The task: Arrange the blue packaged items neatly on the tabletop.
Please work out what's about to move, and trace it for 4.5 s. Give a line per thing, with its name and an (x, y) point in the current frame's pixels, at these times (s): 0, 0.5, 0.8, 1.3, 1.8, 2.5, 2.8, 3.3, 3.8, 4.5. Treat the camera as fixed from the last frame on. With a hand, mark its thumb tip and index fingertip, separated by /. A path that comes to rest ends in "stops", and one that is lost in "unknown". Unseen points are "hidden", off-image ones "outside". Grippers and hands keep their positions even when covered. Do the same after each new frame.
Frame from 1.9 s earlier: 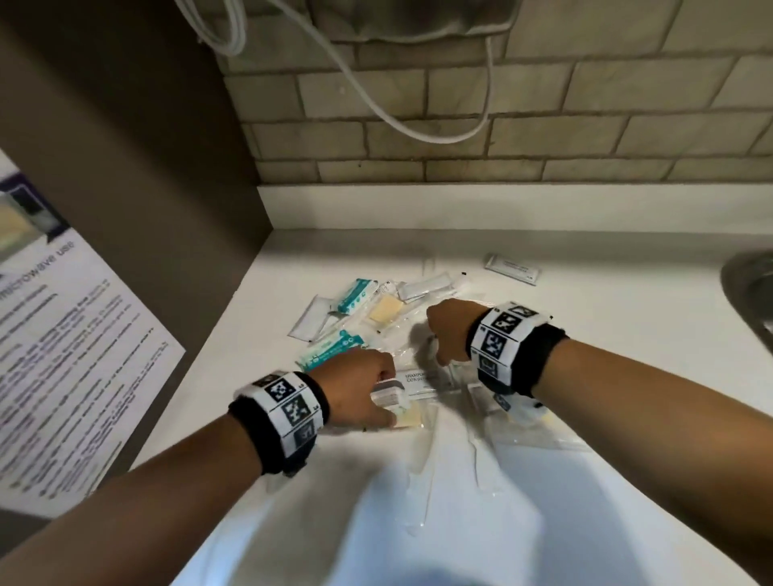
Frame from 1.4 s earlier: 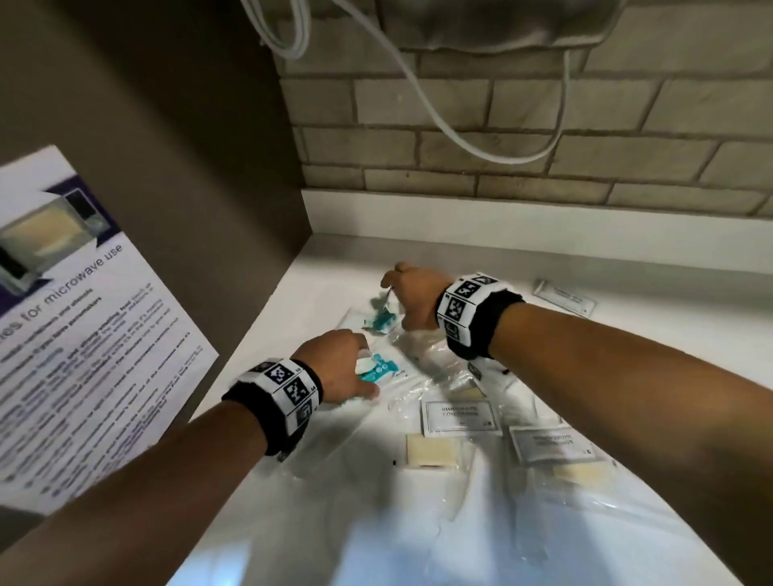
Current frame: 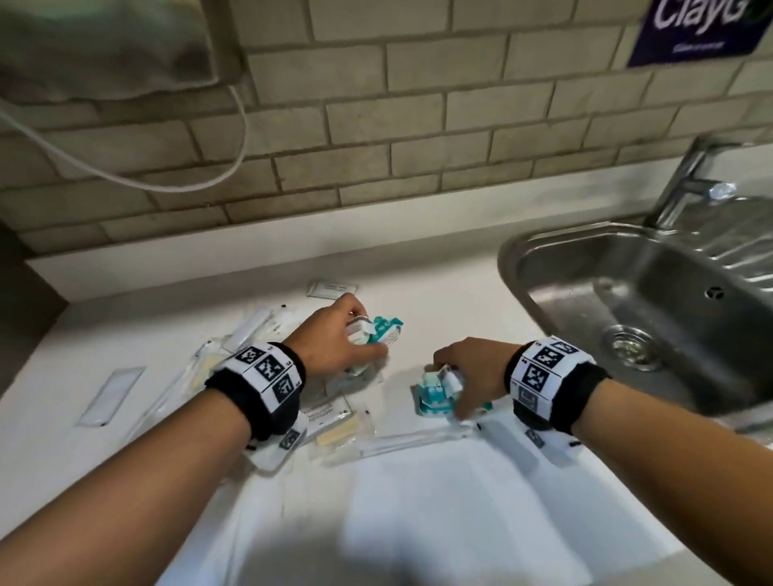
teal wipes packet: (437, 387) (415, 350) (425, 344) (434, 345) (422, 279) (432, 300) (456, 323) (450, 367) (477, 368) (438, 396)
teal wipes packet: (378, 330) (389, 281) (406, 304) (390, 286) (389, 264) (394, 272) (395, 274) (404, 304) (432, 308) (419, 294)
teal wipes packet: (435, 406) (435, 406) (435, 406) (435, 406) (435, 406) (435, 406) (435, 406) (437, 387) (438, 372) (424, 358)
teal wipes packet: hidden hidden hidden (423, 309) (423, 309) (423, 309) (423, 309) (423, 309) (437, 317) (424, 308)
left hand: (388, 348)/(369, 321) (399, 293)/(385, 281) (410, 324)/(402, 300) (401, 306)/(387, 278) (391, 280)/(378, 254) (383, 291)/(376, 264) (385, 284)/(377, 260) (413, 292)/(418, 285) (434, 370)/(435, 296) (425, 350)/(409, 287)
right hand: (458, 416)/(438, 381) (429, 367)/(407, 339) (437, 369)/(421, 336) (438, 383)/(429, 333) (429, 288)/(414, 258) (438, 304)/(430, 275) (442, 304)/(424, 302) (460, 352)/(450, 338) (471, 353)/(460, 341) (460, 399)/(429, 374)

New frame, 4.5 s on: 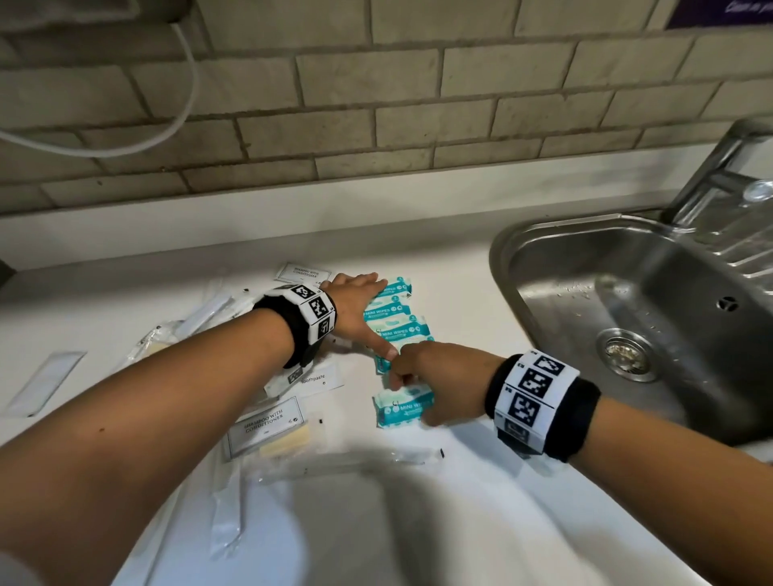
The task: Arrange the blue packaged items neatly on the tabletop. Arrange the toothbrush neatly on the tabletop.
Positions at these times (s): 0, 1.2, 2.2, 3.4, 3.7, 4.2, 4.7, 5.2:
teal wipes packet: (403, 406) (397, 357) (397, 357) (397, 357) (400, 356) (398, 352) stops
teal wipes packet: (391, 290) (375, 267) stops
teal wipes packet: (393, 361) (400, 329) (399, 331) (391, 328) stops
teal wipes packet: (389, 312) (378, 283) stops
bunch of wrapped toothbrushes: hidden hidden (125, 390) (125, 390) (125, 390) (125, 390) (125, 390) (265, 322)
wrapped toothbrush: (350, 463) (350, 463) (350, 463) (350, 463) (350, 463) (350, 463) (350, 463) (286, 475)
left hand: (393, 354)/(385, 278) (367, 283)/(352, 271) (373, 313)/(363, 323) (381, 309)/(363, 320) (389, 347)/(373, 337) (388, 344)/(374, 333) (318, 312)/(322, 317) (266, 323)/(271, 311)
right hand: (423, 416)/(392, 384) (395, 268)/(392, 264) (401, 310)/(422, 312) (394, 330)/(416, 318) (404, 353)/(423, 339) (402, 350)/(410, 332) (352, 360)/(360, 337) (311, 479)/(306, 474)

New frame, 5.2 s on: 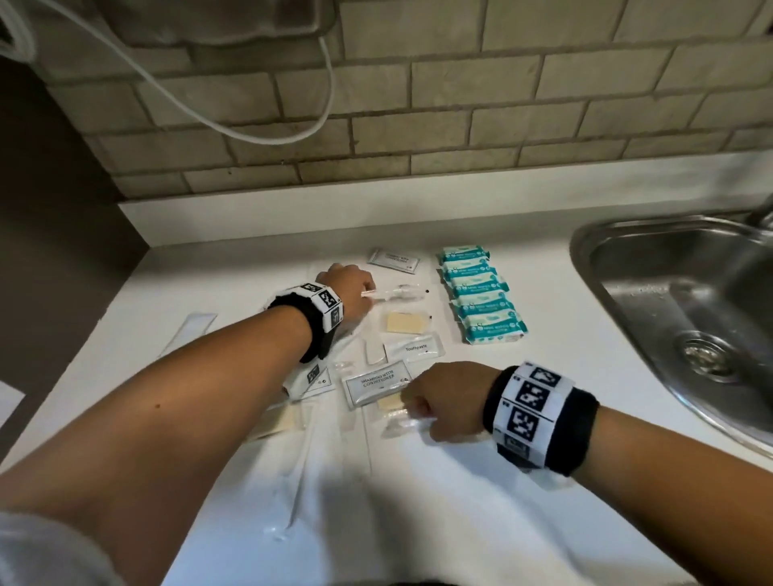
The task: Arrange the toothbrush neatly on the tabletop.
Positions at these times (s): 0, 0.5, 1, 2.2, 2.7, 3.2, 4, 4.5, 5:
bunch of wrapped toothbrushes: (377, 294) (293, 330) (285, 325) (175, 272) (224, 311) (248, 293) (239, 302) (193, 307) (254, 299)
wrapped toothbrush: (408, 422) (325, 311) (304, 300) hidden hidden hidden hidden hidden hidden
white shampoo sachet: (377, 383) (377, 383) (377, 383) hidden hidden hidden (303, 409) (254, 418) (256, 413)
left hand: (371, 298)/(372, 289) (302, 357)/(280, 350) (285, 356)/(273, 351) (206, 273)/(205, 272) (243, 330)/(224, 329) (293, 300)/(292, 297) (272, 306)/(271, 294) (231, 305)/(230, 294) (289, 301)/(287, 288)
right hand: (431, 427)/(427, 422) (342, 301)/(332, 296) (331, 277)/(316, 273) (309, 331)/(281, 312) (283, 304)/(265, 311) (291, 357)/(266, 324) (259, 374)/(302, 338) (211, 378)/(251, 328) (344, 397)/(362, 380)

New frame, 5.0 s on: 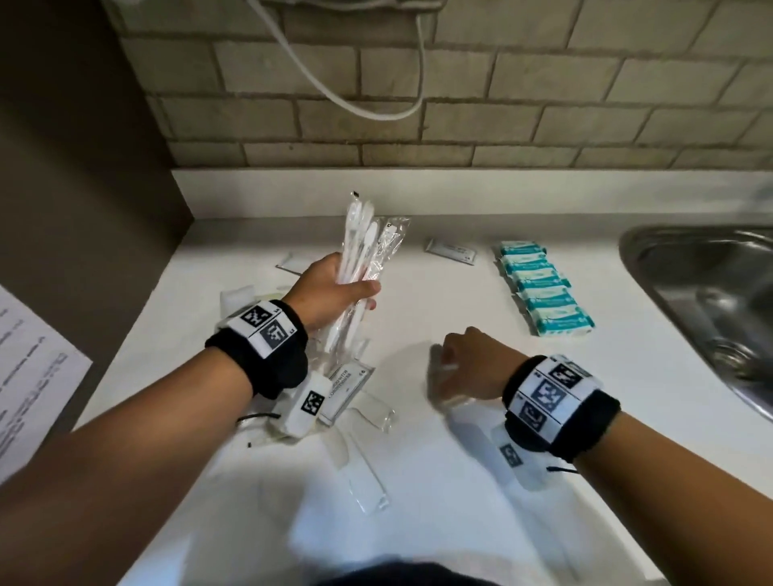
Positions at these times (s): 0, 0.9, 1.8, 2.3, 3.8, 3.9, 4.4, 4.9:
bunch of wrapped toothbrushes: (360, 275) (337, 250) (268, 266) (367, 267) (448, 286) (449, 285) (468, 286) (448, 276)
white sachet: (451, 251) (406, 268) (340, 268) (301, 268) stops
left hand: (381, 281)/(371, 268) (355, 256)/(344, 247) (287, 274)/(278, 257) (388, 269)/(383, 266) (485, 294)/(442, 297) (474, 306)/(444, 303) (495, 312)/(478, 312) (493, 265)/(465, 283)
right hand: (433, 380)/(444, 365) (424, 271)/(421, 265) (301, 295)/(301, 288) (390, 272)/(396, 258) (499, 306)/(485, 298) (496, 318)/(487, 310) (509, 313)/(507, 315) (472, 285)/(479, 266)

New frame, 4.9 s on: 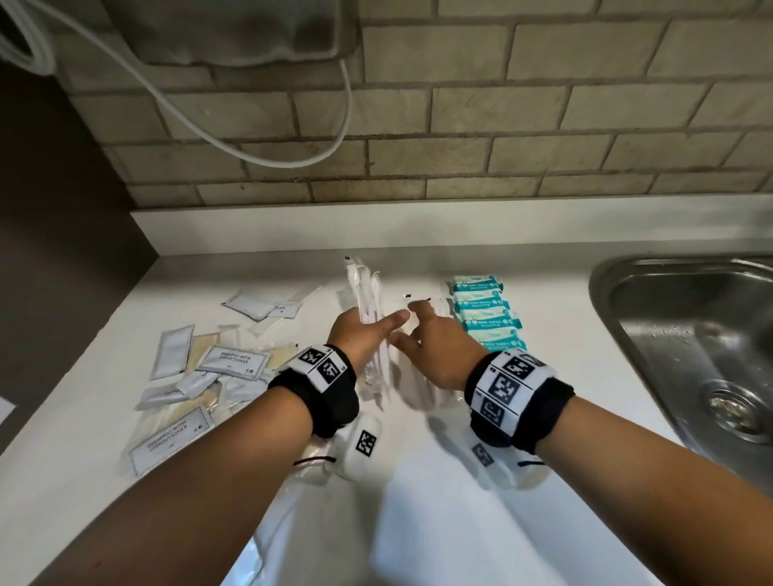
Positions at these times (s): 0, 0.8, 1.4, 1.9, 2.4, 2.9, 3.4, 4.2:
bunch of wrapped toothbrushes: (371, 320) (367, 344) (373, 351) (388, 337) (396, 338) (399, 345) (388, 343) (386, 338)
left hand: (415, 310)/(393, 327) (364, 330)/(373, 349) (371, 338)/(351, 326) (450, 396)/(436, 352) (444, 399)/(434, 353) (408, 374)/(407, 342) (393, 397)/(387, 357) (388, 396)/(378, 357)
right hand: (391, 331)/(409, 309) (400, 370)/(405, 348) (395, 356)/(411, 346) (454, 387)/(444, 360) (462, 394)/(452, 367) (425, 378)/(414, 352) (395, 389)/(400, 368) (393, 385)/(394, 363)

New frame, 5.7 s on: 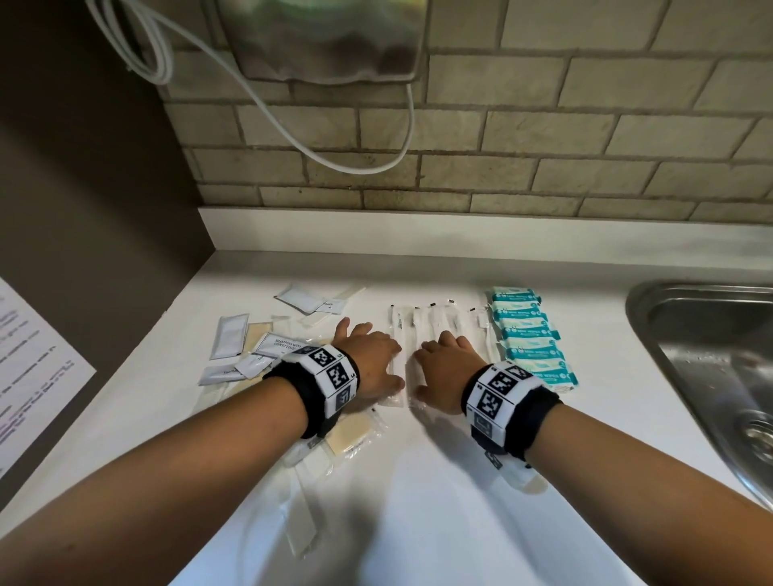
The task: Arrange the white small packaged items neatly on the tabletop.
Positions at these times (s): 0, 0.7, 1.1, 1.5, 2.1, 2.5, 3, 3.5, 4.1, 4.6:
white shampoo sachet: (230, 336) (230, 331) (230, 329) (226, 310) (250, 330) (259, 343) (179, 305) (200, 299) (224, 300) (223, 289)
white shampoo sachet: (280, 347) (274, 346) (273, 347) (262, 324) (284, 327) (273, 344) (199, 310) (218, 306) hidden hidden
white shampoo sachet: hidden (293, 427) (293, 427) (293, 427) (293, 427) (293, 427) (242, 398) (226, 413) (247, 302) hidden
left hand: (407, 379)/(400, 345) (255, 339)/(235, 322) (237, 351)/(225, 327) (200, 312)/(218, 305) (248, 305)/(267, 311) (239, 345)/(261, 325) (154, 309)/(176, 286) (177, 300)/(200, 279) (232, 288)/(240, 285) (222, 286)/(225, 273)
right hand: (414, 385)/(419, 362) (278, 339)/(287, 331) (281, 353)/(281, 334) (275, 331)/(271, 329) (281, 339)/(292, 300) (275, 378)/(301, 344) (261, 392)/(254, 395) (236, 421)/(225, 399) (225, 313)/(231, 286) (290, 316)/(294, 296)

